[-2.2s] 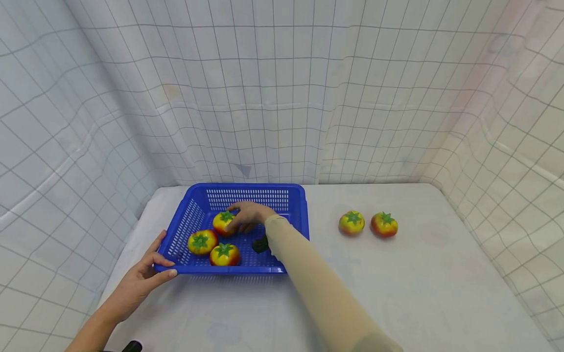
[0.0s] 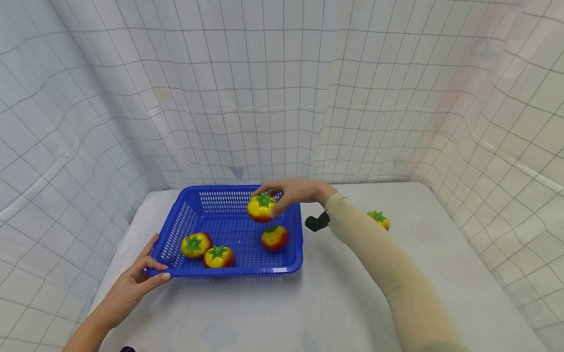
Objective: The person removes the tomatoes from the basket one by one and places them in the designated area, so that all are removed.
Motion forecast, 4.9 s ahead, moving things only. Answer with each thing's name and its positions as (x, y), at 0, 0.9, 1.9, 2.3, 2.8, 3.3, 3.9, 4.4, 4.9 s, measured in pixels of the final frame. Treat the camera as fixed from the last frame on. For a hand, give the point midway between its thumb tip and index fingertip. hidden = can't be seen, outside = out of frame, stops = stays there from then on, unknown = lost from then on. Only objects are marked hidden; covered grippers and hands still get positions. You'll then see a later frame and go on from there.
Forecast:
yellow-red tomato: (262, 207) (313, 207) (365, 204) (384, 203) (399, 206) (407, 212) (408, 219) stops
right hand: (254, 206) (305, 205) (356, 202) (376, 200) (390, 204) (399, 210) (399, 217) stops

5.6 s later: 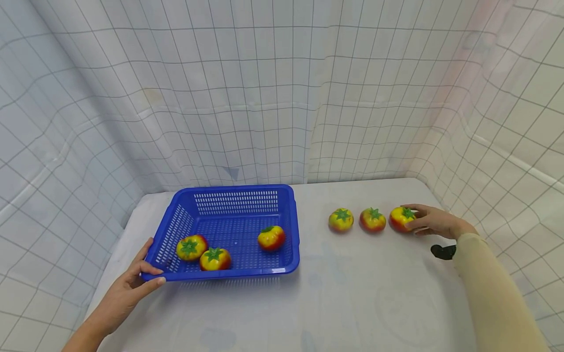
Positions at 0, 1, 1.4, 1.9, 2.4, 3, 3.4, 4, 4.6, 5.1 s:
right hand: (394, 217) (406, 215) (415, 207) (407, 198) (373, 196) (335, 205) (304, 214) (249, 226) (217, 242) (209, 247)

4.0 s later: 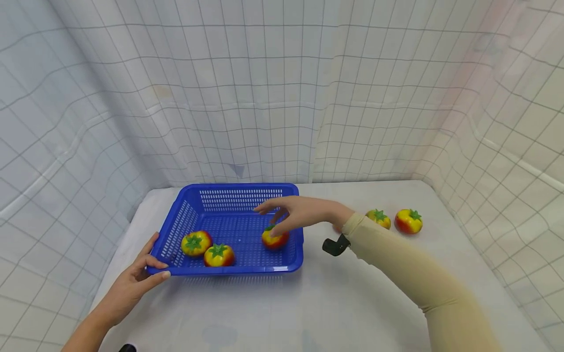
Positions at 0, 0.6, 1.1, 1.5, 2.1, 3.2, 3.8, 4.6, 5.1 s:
right hand: (254, 224) (221, 238) (213, 244) (212, 250) (212, 255) (211, 256) (214, 255) (213, 256) (217, 248)

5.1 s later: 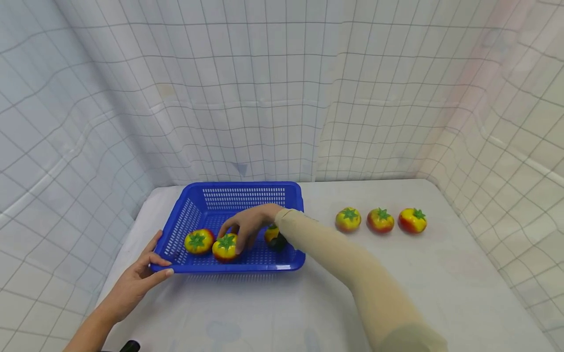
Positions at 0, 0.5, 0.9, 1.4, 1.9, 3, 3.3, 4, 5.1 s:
yellow-red tomato: (227, 247) (244, 233) (272, 220) (301, 214) (321, 224) (347, 252) (350, 255) stops
right hand: (220, 247) (237, 232) (264, 218) (294, 213) (314, 220) (341, 248) (344, 251) stops

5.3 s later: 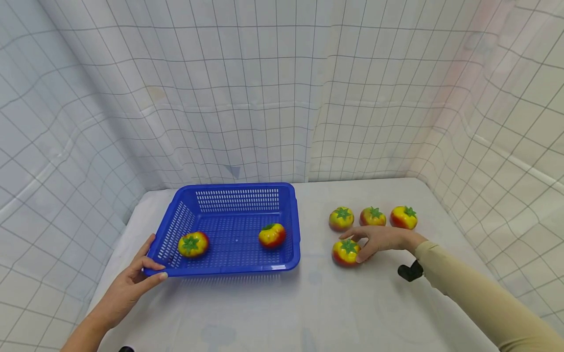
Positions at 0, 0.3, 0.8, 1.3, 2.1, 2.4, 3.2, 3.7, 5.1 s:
right hand: (341, 249) (344, 247) (353, 239) (345, 226) (299, 208) (274, 211) (221, 222) (203, 231) (186, 243)

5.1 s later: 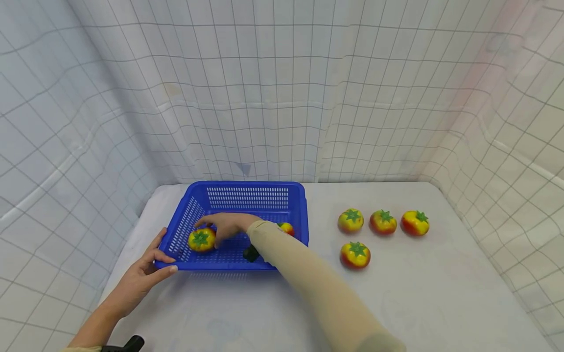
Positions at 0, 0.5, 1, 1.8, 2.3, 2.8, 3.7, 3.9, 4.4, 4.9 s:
yellow-red tomato: (202, 240) (202, 239) (202, 239) (208, 236) (208, 237) (215, 229) (259, 214) (268, 213) (288, 214) (311, 216)
right hand: (196, 238) (195, 239) (193, 240) (200, 238) (199, 238) (208, 230) (251, 214) (261, 212) (280, 213) (302, 216)

